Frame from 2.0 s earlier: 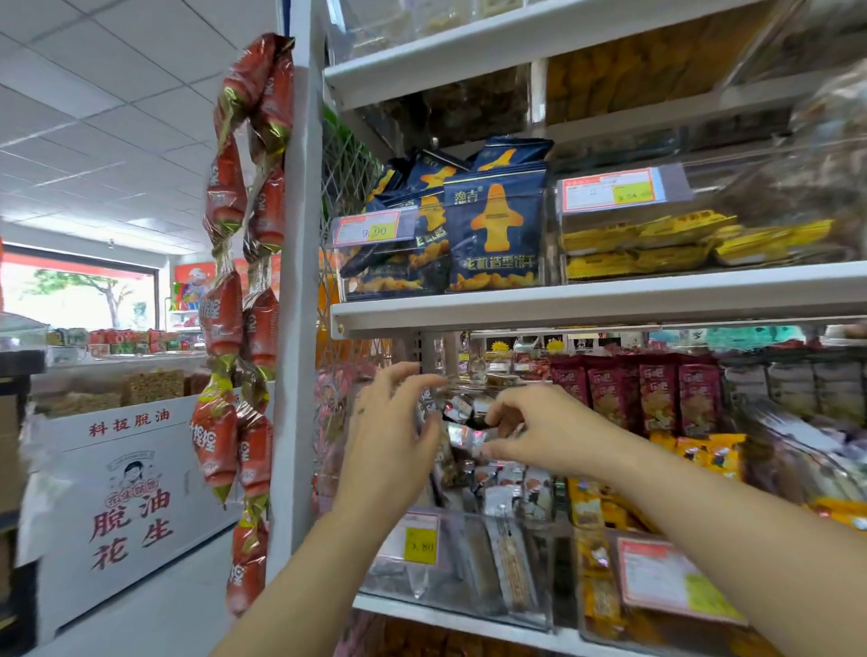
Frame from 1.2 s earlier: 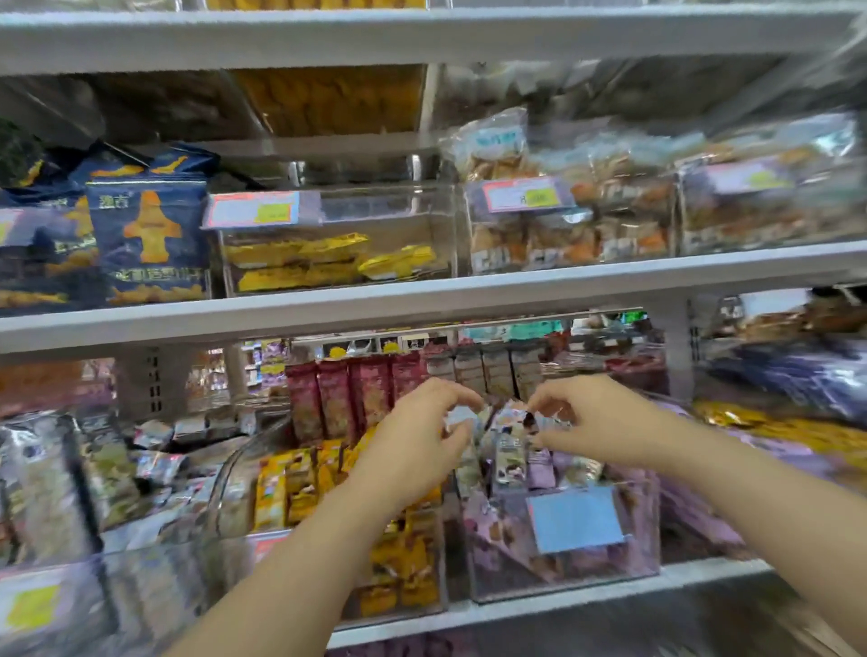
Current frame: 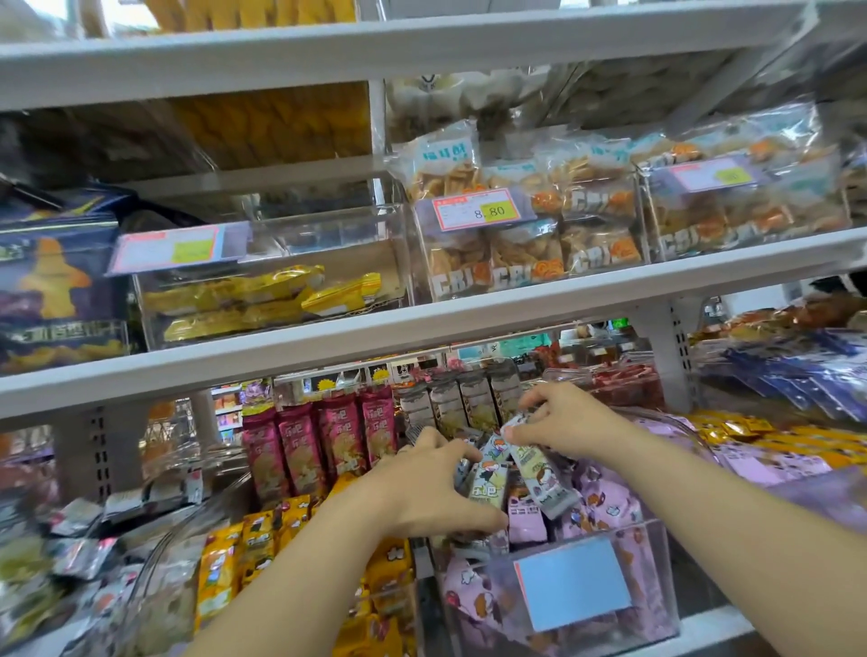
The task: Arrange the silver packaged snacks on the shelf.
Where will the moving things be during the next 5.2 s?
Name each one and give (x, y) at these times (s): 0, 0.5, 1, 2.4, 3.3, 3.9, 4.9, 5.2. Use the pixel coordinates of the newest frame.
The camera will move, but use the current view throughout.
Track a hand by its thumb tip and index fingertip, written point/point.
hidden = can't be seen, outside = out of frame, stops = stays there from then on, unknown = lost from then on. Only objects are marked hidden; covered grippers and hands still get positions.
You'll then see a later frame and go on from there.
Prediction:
bunch of silver snack packs: (515, 470) (508, 470) (504, 474) (419, 403) (98, 462) (146, 539) (160, 567) (193, 558)
left hand: (509, 516)/(486, 448) (488, 509)/(501, 453) (498, 524)/(489, 440) (383, 466)/(373, 429) outside (37, 589)/outside (53, 552)/(80, 511) (95, 561)/(129, 514)
right hand: (497, 431)/(514, 402) (496, 460)/(508, 399) (491, 462)/(503, 400) (437, 417)/(463, 337) outside/(49, 417) (55, 581)/(79, 488) (78, 590)/(73, 574) (124, 564)/(100, 541)

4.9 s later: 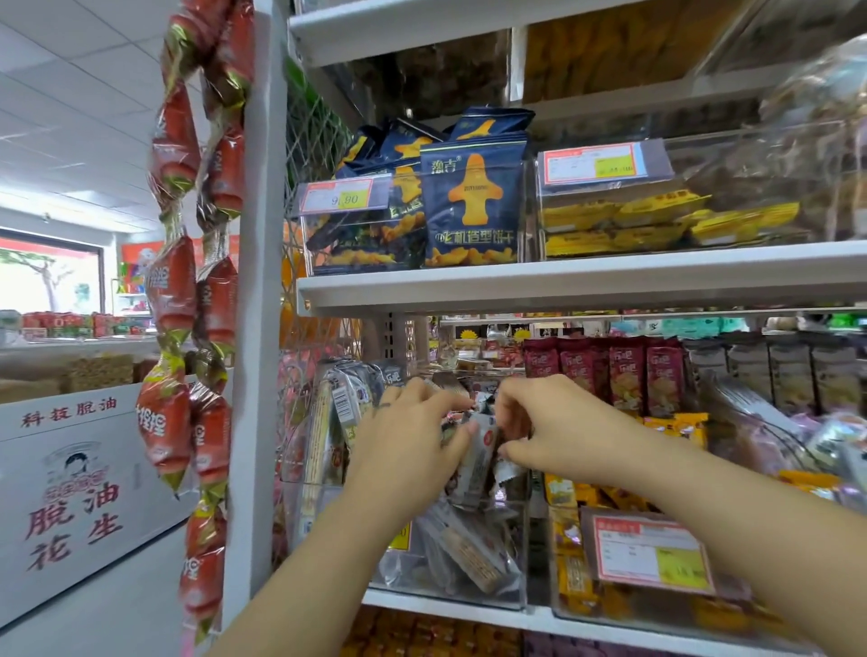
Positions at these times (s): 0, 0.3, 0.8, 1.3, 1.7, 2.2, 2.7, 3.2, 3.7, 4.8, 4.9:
bunch of silver snack packs: (471, 447) (485, 448) (418, 447) stops
small bunch of silver snack packs: (837, 447) (837, 447) (837, 447) (842, 464) (827, 463) (850, 452) (848, 353) (674, 366) (667, 377) (655, 386) (631, 388)
single silver snack pack: hidden hidden hidden (792, 410) (792, 410) (792, 410) (792, 410) (792, 434) (778, 449) (821, 360) (802, 362)
left hand: (477, 408)/(474, 385) (488, 425)/(488, 397) (573, 405)/(576, 386) (780, 412)/(782, 400) (802, 417)/(813, 412) (811, 421)/(829, 412) outside/(850, 311) (710, 391)/(676, 331) (702, 402)/(667, 341) (697, 412)/(662, 342) (671, 414)/(634, 342)
right hand: (494, 442)/(493, 429) (519, 432)/(484, 411) (625, 435)/(589, 413) outside/(848, 395) (861, 478)/(809, 390) (864, 464)/(819, 372) outside (775, 401)/(787, 348) (741, 425)/(744, 410) (800, 400)/(778, 303) (779, 404)/(750, 303)

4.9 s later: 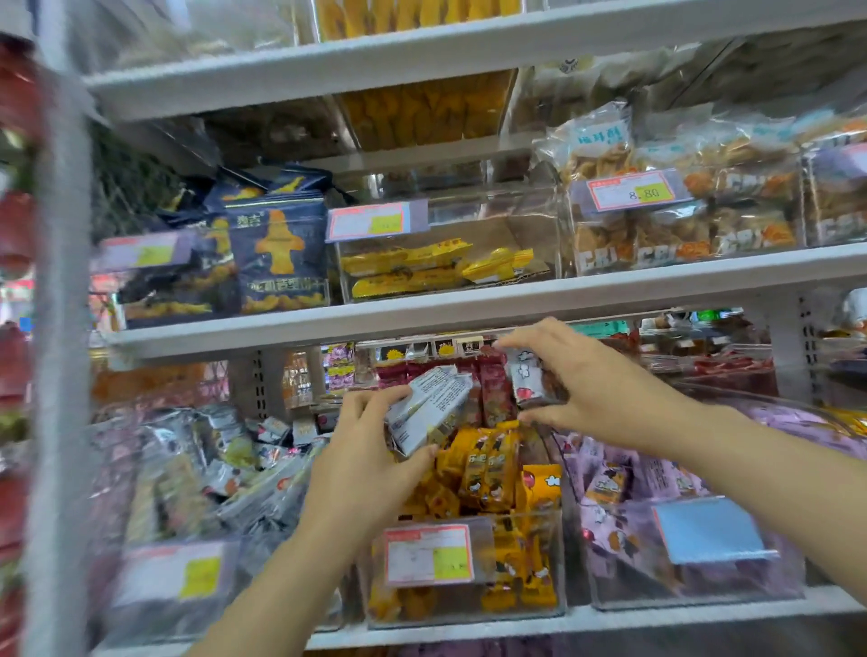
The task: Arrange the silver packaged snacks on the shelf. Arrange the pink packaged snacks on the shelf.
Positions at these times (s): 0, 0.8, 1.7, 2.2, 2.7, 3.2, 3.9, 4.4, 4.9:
small bunch of silver snack packs: (431, 409) (278, 433) (260, 447) (268, 446) (243, 452) stops
single silver snack pack: (528, 378) (317, 405) (298, 434) (290, 432) stops
single pink snack pack: hidden hidden hidden hidden hidden (654, 464) (643, 461) (654, 428) (604, 529)
left hand: (438, 433)/(412, 372) (265, 447)/(247, 410) (262, 448)/(260, 424) (262, 433)/(262, 403) (485, 435)/(489, 409) (537, 461)/(546, 452) (515, 463)/(510, 448) (533, 456)/(533, 435) (591, 587)/(582, 505)
right hand: (509, 415)/(486, 334) (292, 415)/(297, 373) (283, 447)/(273, 393) (315, 448)/(290, 423) (582, 407)/(560, 403) (649, 451)/(623, 412) (660, 482)/(620, 432) (664, 423)/(640, 378) (623, 550)/(619, 487)

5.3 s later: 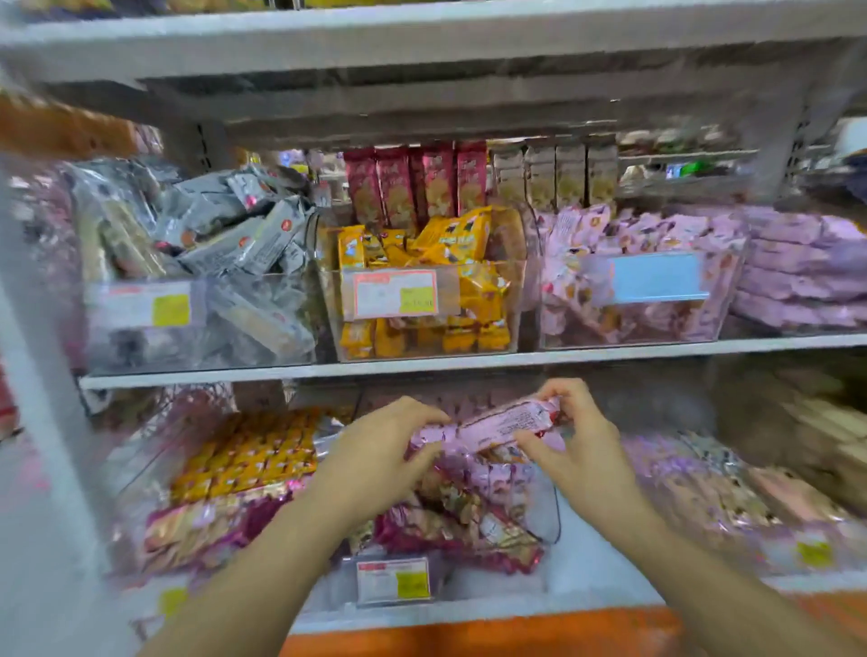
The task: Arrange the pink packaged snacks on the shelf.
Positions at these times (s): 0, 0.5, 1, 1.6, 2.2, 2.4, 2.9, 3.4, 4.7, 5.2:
single pink snack pack: (490, 427) (405, 424) (431, 405) hidden hidden hidden hidden hidden hidden hidden
small bunch of pink snack packs: (664, 237) (664, 237) (664, 237) (664, 237) (688, 236) (695, 235) (695, 236) (697, 243) (676, 134) (561, 297)
left hand: (443, 439)/(453, 411) (382, 434)/(385, 427) (414, 406)/(425, 390) (586, 242)/(596, 236) (710, 247)/(696, 201) (711, 258)/(691, 211) (708, 259)/(686, 226) (699, 254)/(699, 236) (672, 142)/(700, 112) (541, 276)/(548, 261)
right hand: (519, 435)/(534, 407) (431, 414)/(437, 412) (456, 407)/(446, 396) (690, 232)/(682, 221) (723, 239)/(719, 195) (723, 237)/(729, 201) (721, 236)/(728, 203) (719, 235)/(722, 203) (685, 118)/(693, 70) (548, 267)/(555, 224)

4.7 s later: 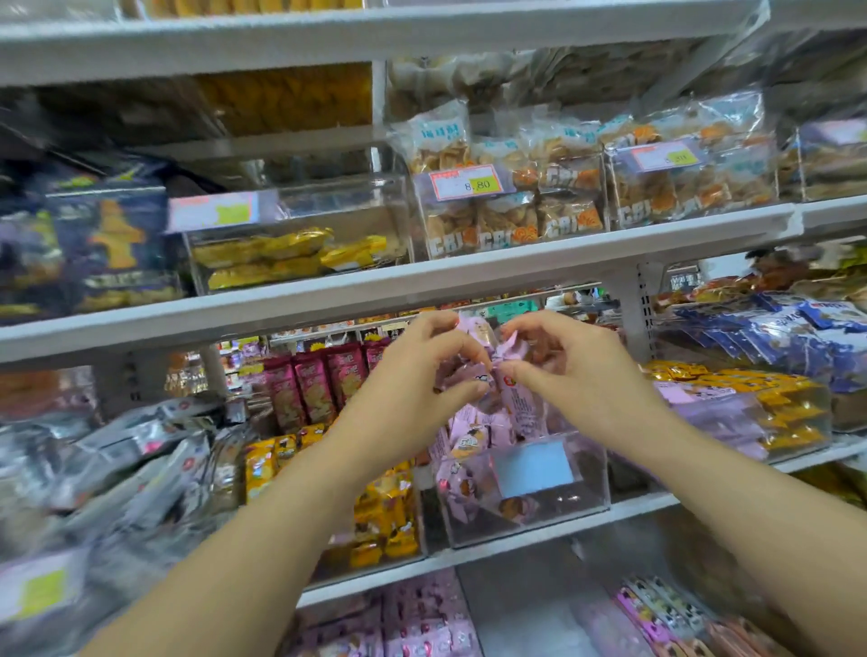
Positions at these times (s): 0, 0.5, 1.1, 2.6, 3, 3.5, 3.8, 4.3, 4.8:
small bunch of pink snack packs: (493, 373) (403, 557) outside (389, 648) (389, 648) hidden hidden hidden hidden
bunch of pink snack packs: (470, 413) (470, 413) (470, 413) (470, 413) (470, 413) (453, 419) stops
left hand: (489, 381)/(493, 371) (377, 546)/(378, 533) outside (401, 507)/(414, 497) (407, 411)/(415, 401) (438, 410)/(445, 399) (444, 402)/(442, 403) (437, 393)/(438, 386) (435, 416)/(438, 401)
right hand: (496, 361)/(494, 326) (389, 528)/(388, 488) outside (472, 498)/(460, 493) (488, 405)/(476, 381) (465, 412)/(461, 366) (460, 413)/(451, 384) (453, 413)/(449, 376) (450, 417)/(447, 383)

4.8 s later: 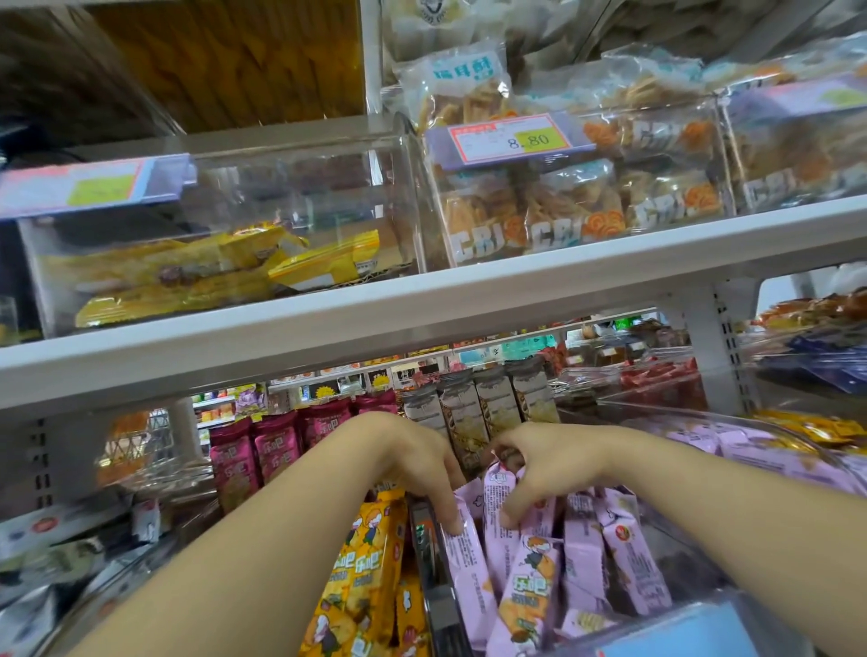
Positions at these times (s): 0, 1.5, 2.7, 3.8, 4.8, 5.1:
bunch of pink snack packs: (490, 528) (503, 455) hidden outside outside outside
left hand: (468, 520)/(469, 486) (485, 456)/(502, 394) unknown
right hand: (492, 520)/(480, 457) (511, 457)/(510, 393) unknown

